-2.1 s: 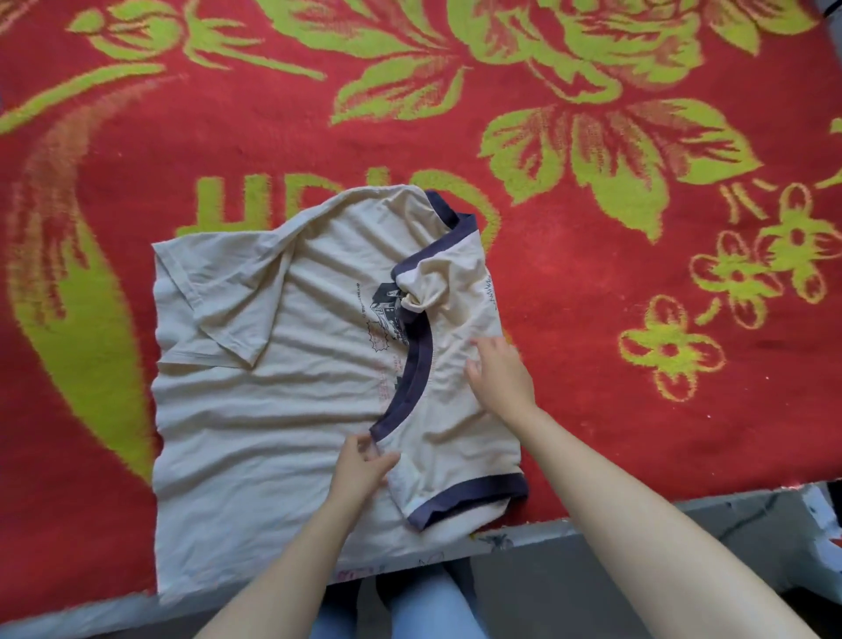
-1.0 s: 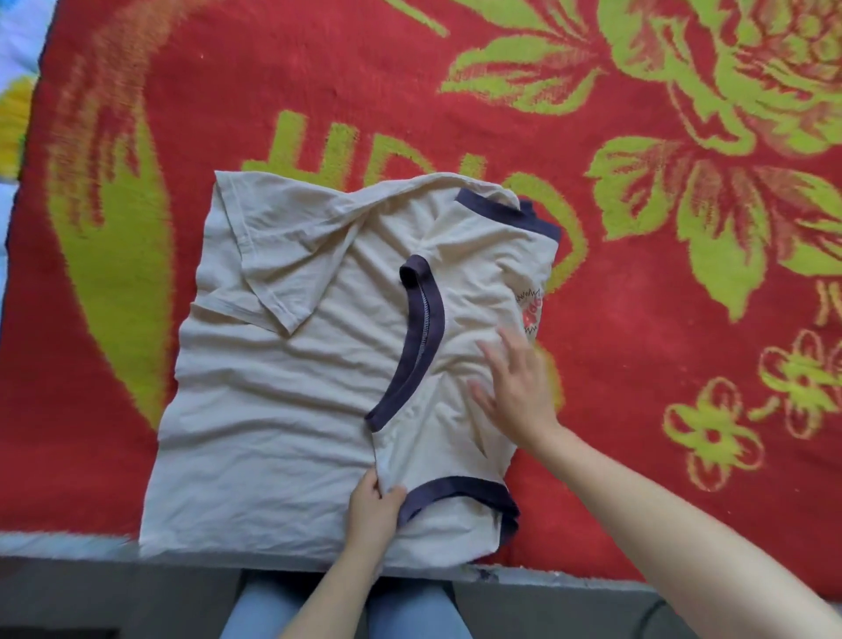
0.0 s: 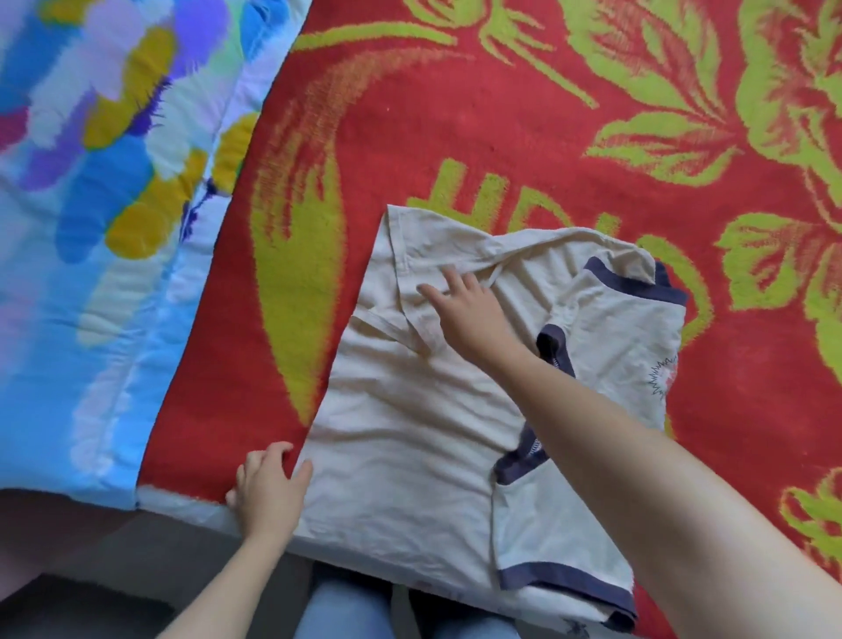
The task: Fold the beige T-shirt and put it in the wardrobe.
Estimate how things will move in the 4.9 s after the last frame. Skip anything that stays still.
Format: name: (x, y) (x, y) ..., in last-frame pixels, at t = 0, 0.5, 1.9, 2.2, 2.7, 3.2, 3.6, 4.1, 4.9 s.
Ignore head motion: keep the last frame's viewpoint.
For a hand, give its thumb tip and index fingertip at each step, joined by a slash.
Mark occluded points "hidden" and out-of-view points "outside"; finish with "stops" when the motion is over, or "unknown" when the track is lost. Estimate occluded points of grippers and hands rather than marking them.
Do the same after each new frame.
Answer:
beige T-shirt with navy trim: (474, 415) (460, 393) (479, 379) (486, 387) (516, 402) (613, 397) (807, 337) outside (603, 450)
left hand: (305, 461)/(286, 448) (302, 474)/(292, 478) (402, 438)/(391, 396) (565, 364)/(601, 336) (666, 307)/(668, 309) (628, 157)/(639, 154) outside unknown
right hand: (461, 320)/(434, 291) (413, 224)/(386, 220) (604, 518)/(646, 540) (606, 568)/(608, 574) (649, 584)/(694, 603) outside outside unknown

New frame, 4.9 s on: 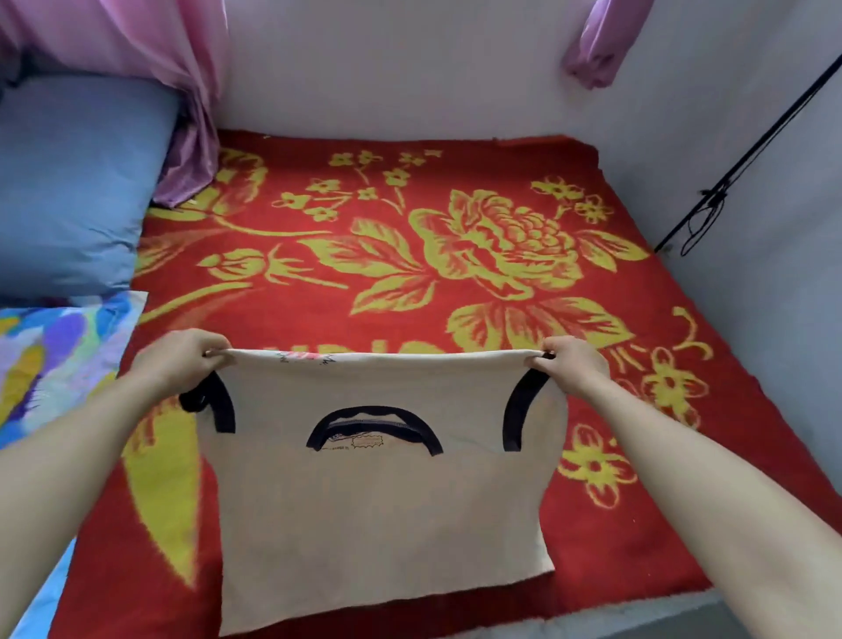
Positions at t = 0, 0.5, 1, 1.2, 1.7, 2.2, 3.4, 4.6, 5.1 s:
beige T-shirt with navy trim: (382, 474) (377, 459) (380, 498) (380, 502) (380, 509) (384, 506) (307, 544) (314, 542) outside
left hand: (230, 354)/(230, 363) (262, 349)/(268, 352) (234, 555)/(257, 527) (241, 584)/(252, 540) (258, 455)/(266, 423) (221, 471)/(223, 475) (270, 579)/(263, 554) (248, 588)/(270, 564) outside
right hand: (529, 352)/(546, 366) (505, 351)/(509, 360) (536, 522)/(532, 507) (527, 551)/(523, 529) (497, 433)/(488, 408) (531, 444)/(531, 448) (306, 537)/(307, 540) (373, 525)/(350, 534) outside

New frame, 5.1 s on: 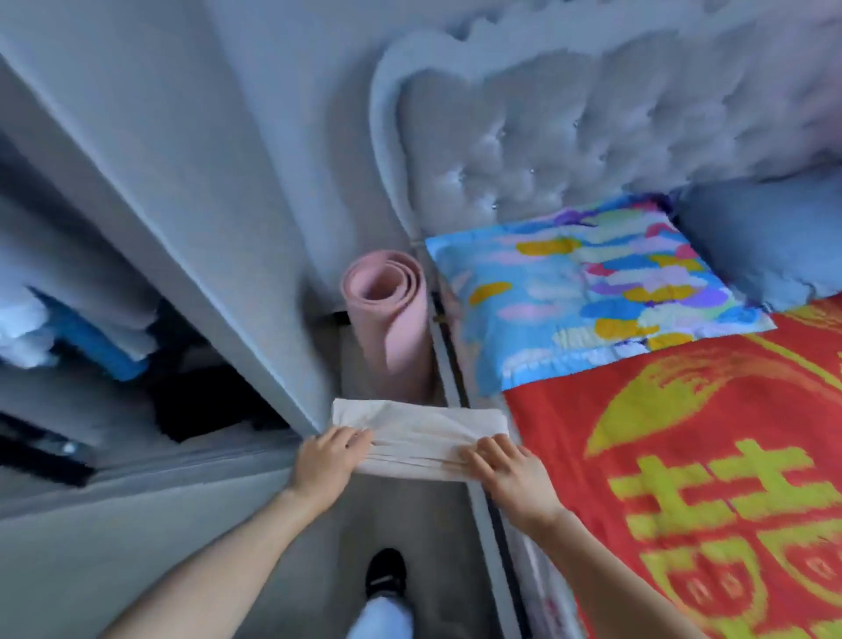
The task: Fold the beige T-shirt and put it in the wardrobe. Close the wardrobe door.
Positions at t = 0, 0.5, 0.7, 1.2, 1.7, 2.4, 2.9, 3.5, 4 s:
beige T-shirt with navy trim: (417, 439) (73, 474) (40, 463) (127, 431) (164, 403) outside hidden hidden hidden
left hand: (346, 458)/(364, 451) outside/(36, 495) outside/(9, 498) (87, 466)/(95, 453) (131, 443)/(128, 420) outside outside outside outside
right hand: (489, 473)/(467, 447) (158, 469)/(140, 462) (121, 465)/(104, 458) (175, 421)/(164, 420) (208, 441)/(205, 427) outside outside outside outside

